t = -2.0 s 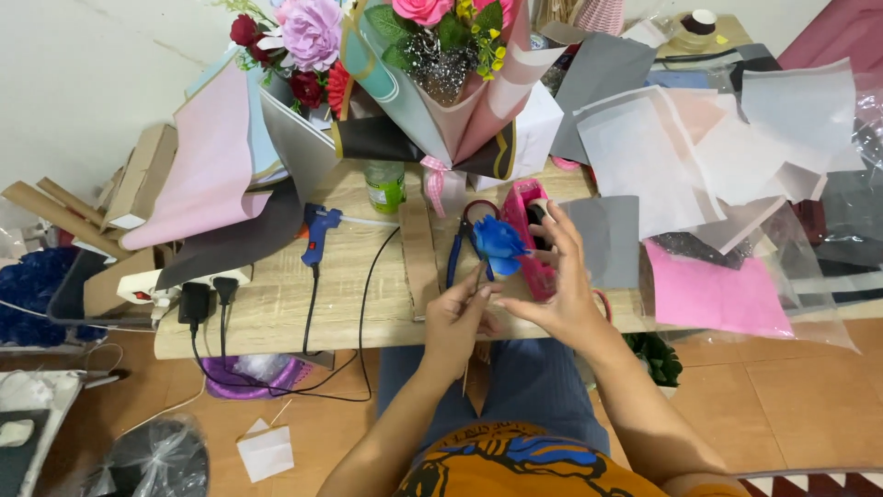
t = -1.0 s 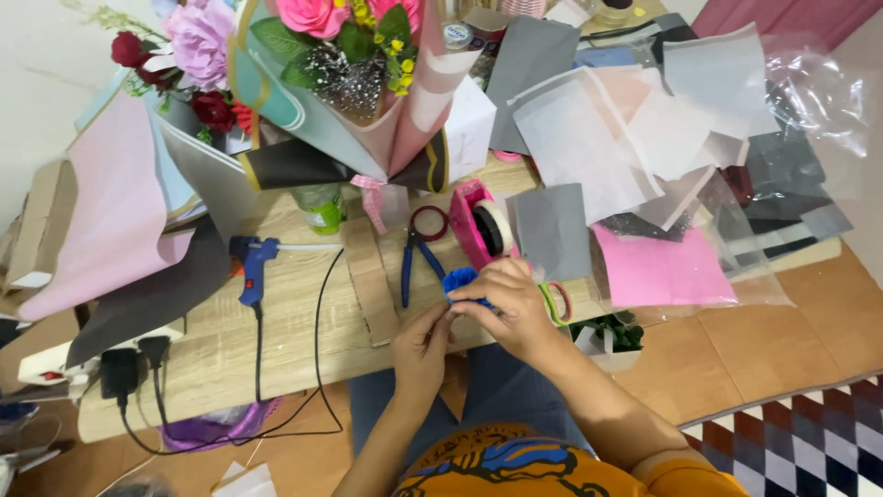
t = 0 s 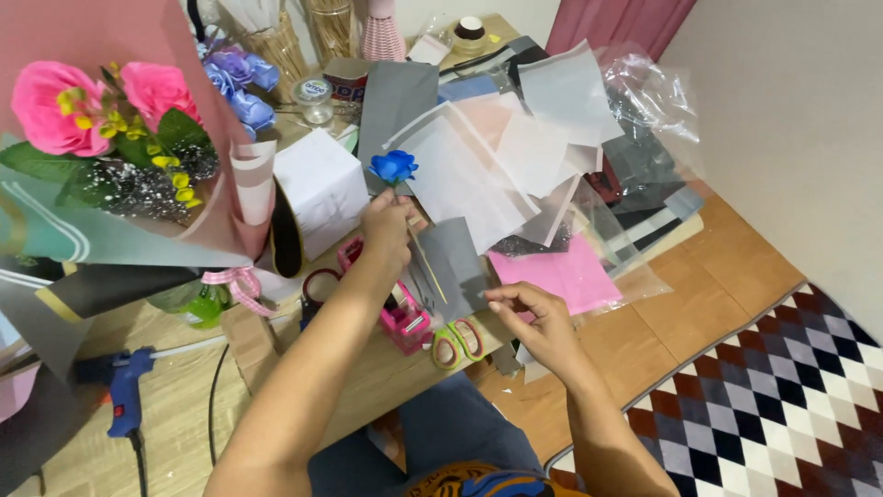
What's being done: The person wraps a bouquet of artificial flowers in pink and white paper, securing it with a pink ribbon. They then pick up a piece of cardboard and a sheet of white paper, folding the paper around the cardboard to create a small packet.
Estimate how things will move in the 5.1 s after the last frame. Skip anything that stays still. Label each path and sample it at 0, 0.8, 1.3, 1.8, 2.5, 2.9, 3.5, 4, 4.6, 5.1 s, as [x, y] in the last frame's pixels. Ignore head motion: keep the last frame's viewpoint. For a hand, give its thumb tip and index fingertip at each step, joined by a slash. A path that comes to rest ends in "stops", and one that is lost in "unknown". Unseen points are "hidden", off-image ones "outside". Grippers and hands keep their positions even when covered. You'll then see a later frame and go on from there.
blue artificial rose on a stick: [395, 170] [401, 213] stops
folded brown cardboard piece: [252, 345] [252, 345] [266, 368] [277, 381] [235, 436] outside [276, 398] [278, 433] [336, 388] [280, 441]
gray and white paper sheet: [450, 266] [450, 266] [459, 274] [468, 255] [364, 356] [290, 425] [249, 449] [247, 438] [201, 476] [201, 476]
left hand: [409, 208]/[391, 189] [339, 330]/[334, 306] [286, 411]/[217, 382] [293, 445]/[224, 405] outside/[200, 473] outside outside outside outside outside
right hand: [492, 304]/[485, 294] [541, 240]/[544, 218] [464, 271]/[459, 224] [464, 234]/[469, 230] [339, 355]/[345, 344] outside [283, 472]/[246, 417] [289, 456]/[246, 427] [291, 474]/[267, 412] [306, 469]/[252, 427]

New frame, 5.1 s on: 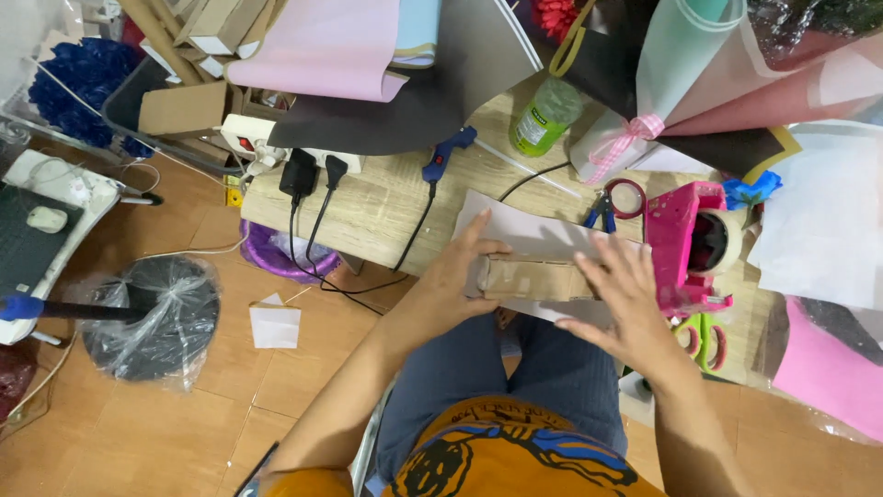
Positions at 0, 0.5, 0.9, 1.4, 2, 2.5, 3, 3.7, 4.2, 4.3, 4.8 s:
folded brown cardboard piece: [541, 279] [553, 269] [526, 271] [541, 289] [528, 278] [530, 275] [531, 271] stops
left hand: [503, 299]/[483, 211] [519, 307]/[527, 300] [513, 313]/[518, 313] [498, 295]/[511, 275] [479, 280]/[492, 254] [488, 287]/[491, 248] [481, 305]/[476, 302] [499, 282]/[494, 282] [500, 273]/[496, 268] [501, 273]/[496, 270] [492, 276]/[488, 277]
right hand: [568, 318]/[578, 255] [575, 304]/[574, 256] [553, 300]/[544, 252] [570, 275]/[547, 271] [556, 310]/[542, 254] [556, 303]/[543, 255] [558, 297]/[544, 253] [545, 291]/[535, 256] [549, 314]/[545, 264] [551, 306]/[550, 272] [552, 305]/[553, 278]

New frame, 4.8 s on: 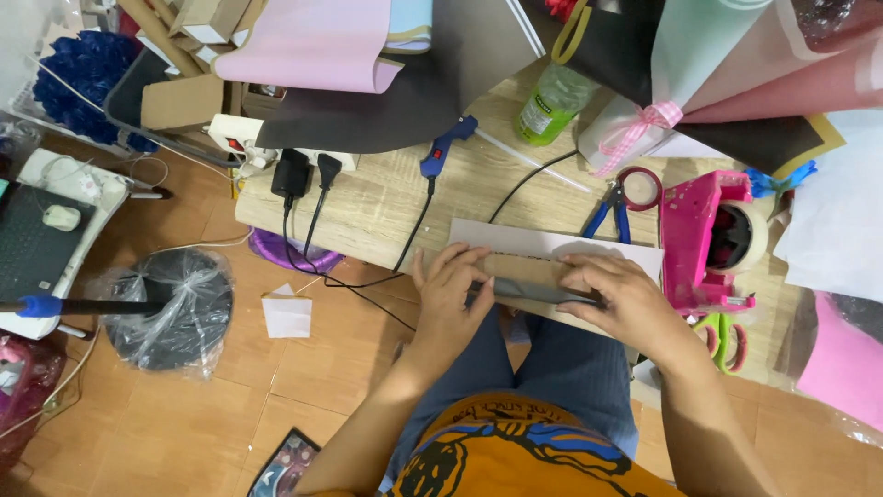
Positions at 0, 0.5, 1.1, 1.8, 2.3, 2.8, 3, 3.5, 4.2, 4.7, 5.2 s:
folded brown cardboard piece: [527, 272] [516, 266] [511, 262] [516, 264] [530, 267] [545, 268] [552, 262] [533, 267] [554, 275] [543, 276] [532, 272]
gray and white paper sheet: [555, 265] [554, 267] [544, 266] [547, 269] [555, 277] [576, 276] [585, 271] [565, 269] [590, 269] [569, 270] [558, 266]
translucent sheet with white border: [842, 211] [842, 211] [842, 211] [842, 211] [842, 211] [842, 211] [842, 211] outside outside outside outside
left hand: [492, 281]/[487, 283] [537, 330]/[539, 308] [541, 321]/[548, 290] [516, 285]/[532, 277] [533, 274]/[530, 252] [511, 283]/[518, 255] [513, 278]/[519, 249] [499, 295]/[514, 253] [528, 302]/[538, 255] [498, 262]/[514, 249] [494, 260]/[504, 246]
right hand: [555, 311]/[556, 283] [556, 292]/[559, 286] [560, 290]/[566, 283] [538, 248]/[538, 245] [534, 303]/[541, 259] [591, 305]/[596, 270] [769, 303]/[761, 282] outside outside outside outside

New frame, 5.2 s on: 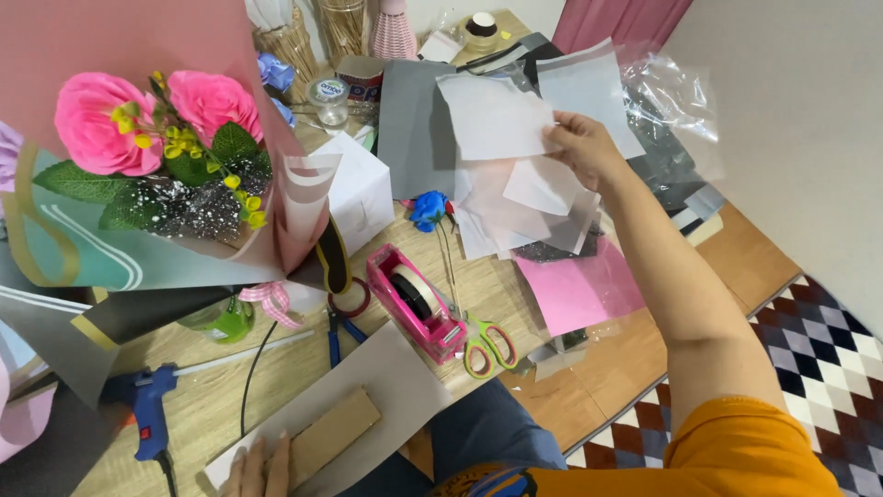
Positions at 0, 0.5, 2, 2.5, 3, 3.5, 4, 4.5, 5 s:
folded brown cardboard piece: [328, 433] [327, 435] hidden [319, 418] [319, 420] [313, 457] [311, 466] [351, 447] [325, 407]
gray and white paper sheet: [338, 414] [332, 410] hidden [332, 390] [330, 392] [299, 420] [299, 420] [302, 418] [314, 399]
translucent sheet with white border: [497, 117] [417, 124] stops
small translucent white sheet: [541, 184] [549, 158] [500, 207] [500, 207] [500, 207] [500, 207] [500, 207] [500, 207] [499, 192]
left hand: [283, 461]/[285, 438] [309, 479]/[286, 436] unknown
right hand: [546, 130]/[548, 116] [599, 151]/[595, 151] [598, 147]/[609, 120] [579, 142]/[580, 111] [576, 260]/[566, 236] [444, 398]/[440, 298] [442, 390]/[440, 314] [414, 445]/[389, 417] [476, 263]/[466, 223]

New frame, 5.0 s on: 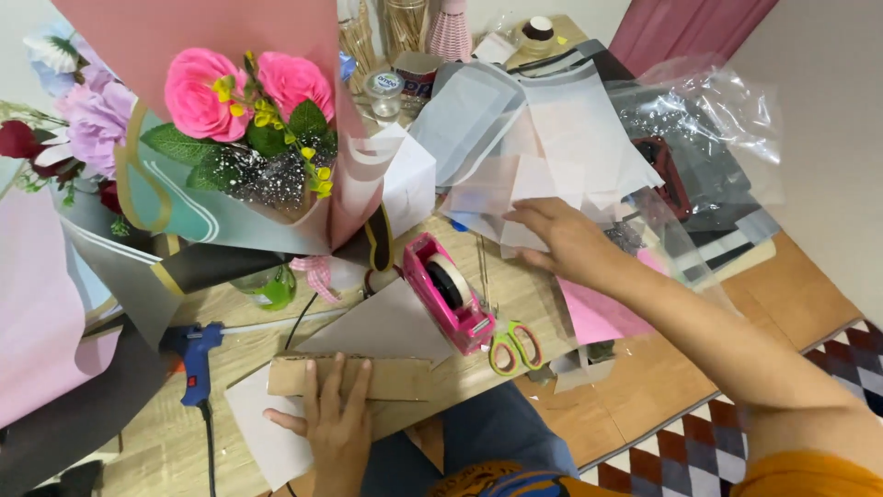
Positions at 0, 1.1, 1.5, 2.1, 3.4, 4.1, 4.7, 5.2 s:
folded brown cardboard piece: [352, 378] [353, 385] [350, 386] [355, 385] outside outside outside outside
gray and white paper sheet: [345, 370] [345, 370] [345, 370] [345, 370] [345, 370] [345, 370] [345, 430] [347, 437]
gray and white paper sheet: hidden [479, 162] [455, 122] [561, 78] [535, 275] [318, 445] [320, 425] [299, 378]
translucent sheet with white border: [466, 121] [466, 121] [451, 92] [450, 95] hidden hidden hidden hidden
small translucent white sheet: [538, 193] [589, 143] [589, 143] [589, 143] hidden hidden hidden hidden
left hand: [360, 389]/[369, 365] [350, 401]/[351, 372] [345, 400]/[349, 373] [352, 398]/[352, 371] outside outside outside outside
right hand: [509, 259]/[503, 219] [482, 182]/[488, 180] [500, 126]/[501, 125] [652, 12]/[651, 7] [572, 325]/[573, 315] [314, 477]/[281, 442] [366, 438]/[366, 437] [325, 357]/[321, 348]

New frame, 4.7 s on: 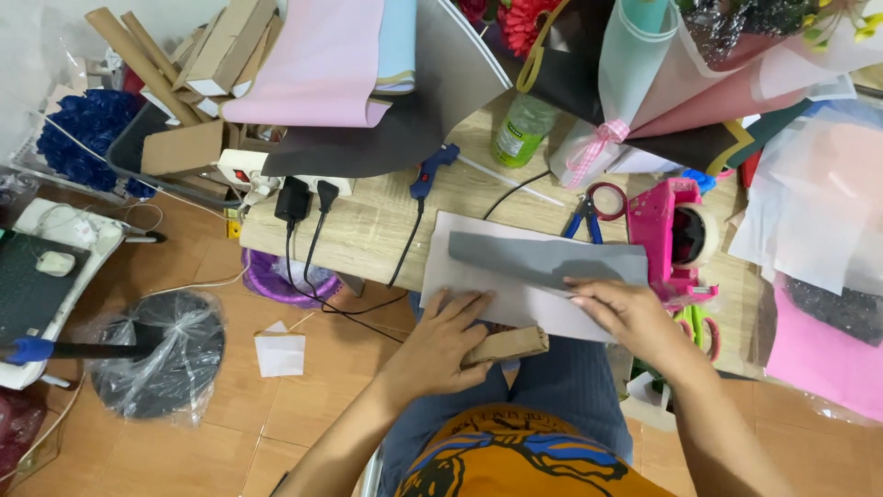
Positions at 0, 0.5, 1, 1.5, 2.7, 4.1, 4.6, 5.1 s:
folded brown cardboard piece: [497, 347] [499, 344] [498, 340] [498, 338] [515, 338] [534, 266] [555, 272] [601, 235]
gray and white paper sheet: [510, 293] [509, 298] [505, 294] [505, 300] [513, 296] [526, 311] [527, 313] [520, 304]
gray and white paper sheet: [549, 264] [576, 213] [573, 235] [541, 227] [546, 218] [546, 218] [546, 218] [551, 226]
left hand: [492, 368]/[478, 344] [493, 365]/[478, 346] [490, 364]/[478, 340] [491, 363]/[477, 339] [494, 360]/[484, 333] [466, 282]/[455, 256] [498, 347]/[483, 260] [472, 311]/[511, 268]
right hand: [576, 301]/[569, 301] [617, 208]/[607, 201] [538, 264]/[533, 243] [518, 258]/[509, 233] [598, 369]/[586, 280] [577, 296]/[578, 261] [596, 299]/[599, 261] [629, 280]/[643, 242]

